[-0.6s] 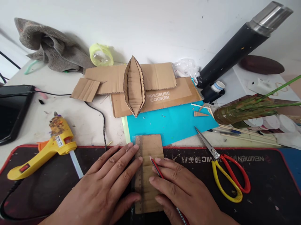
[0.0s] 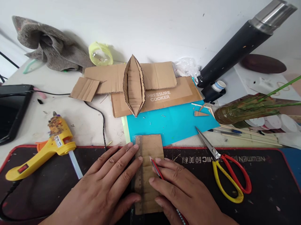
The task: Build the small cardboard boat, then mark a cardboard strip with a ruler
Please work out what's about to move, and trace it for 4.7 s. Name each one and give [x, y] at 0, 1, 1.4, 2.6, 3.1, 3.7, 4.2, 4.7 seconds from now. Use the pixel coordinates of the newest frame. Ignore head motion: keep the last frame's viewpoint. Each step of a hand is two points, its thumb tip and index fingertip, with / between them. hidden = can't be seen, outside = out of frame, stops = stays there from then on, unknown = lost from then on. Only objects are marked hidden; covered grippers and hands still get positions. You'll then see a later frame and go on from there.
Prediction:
clear plastic ruler: [138, 184] [138, 184] [138, 184] [128, 212] outside outside outside outside
red pencil: [167, 189] [166, 188] [166, 188] [176, 192] [198, 201] [203, 207] [181, 204] [181, 203]
left hand: [136, 185]/[144, 160] [136, 185]/[144, 160] [136, 185]/[143, 160] [137, 189]/[138, 172] [135, 202]/[148, 189] outside/[143, 216] outside outside
right hand: [159, 192]/[150, 183] [158, 193]/[150, 182] [157, 194]/[150, 184] [159, 194]/[149, 181] [177, 192]/[164, 187] [179, 199]/[168, 196] [163, 203]/[154, 200] [162, 203]/[154, 199]

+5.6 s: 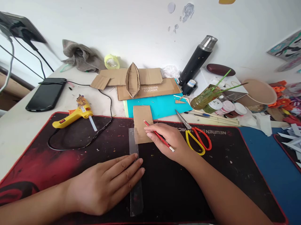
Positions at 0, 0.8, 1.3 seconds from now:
left hand: [125, 188]/[142, 175] [130, 191]/[143, 179] [132, 194]/[143, 182]

